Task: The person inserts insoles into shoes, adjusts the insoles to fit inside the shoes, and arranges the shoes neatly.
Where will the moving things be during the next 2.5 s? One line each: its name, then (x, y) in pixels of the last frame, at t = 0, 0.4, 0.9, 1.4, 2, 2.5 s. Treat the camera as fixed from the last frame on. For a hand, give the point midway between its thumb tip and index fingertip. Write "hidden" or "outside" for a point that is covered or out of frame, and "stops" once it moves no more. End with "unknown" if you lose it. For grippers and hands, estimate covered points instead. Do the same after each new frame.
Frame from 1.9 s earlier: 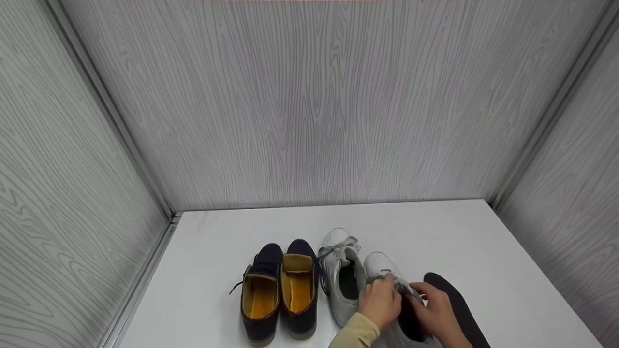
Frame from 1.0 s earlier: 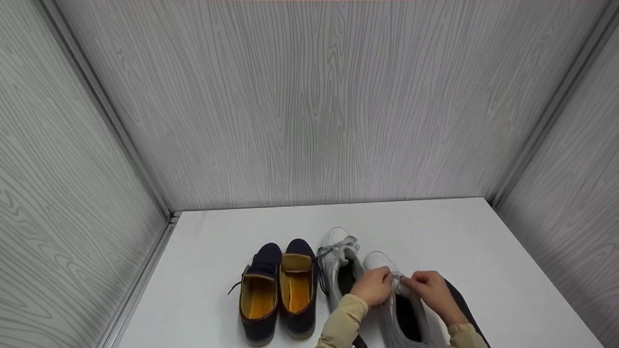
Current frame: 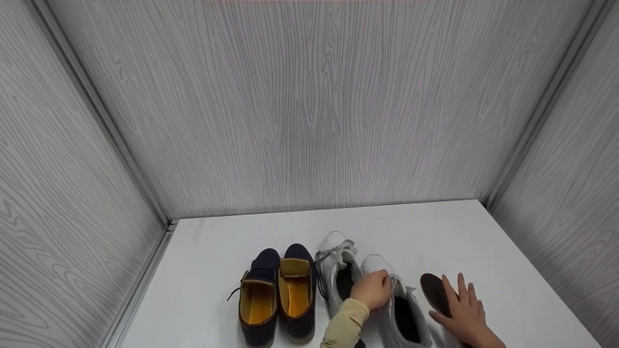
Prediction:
black insole: (445, 302) (447, 301) (450, 304) (449, 303) (452, 301) (426, 310)
right hand: (430, 288) (432, 307) (444, 308) (442, 309) (442, 298) (424, 318)

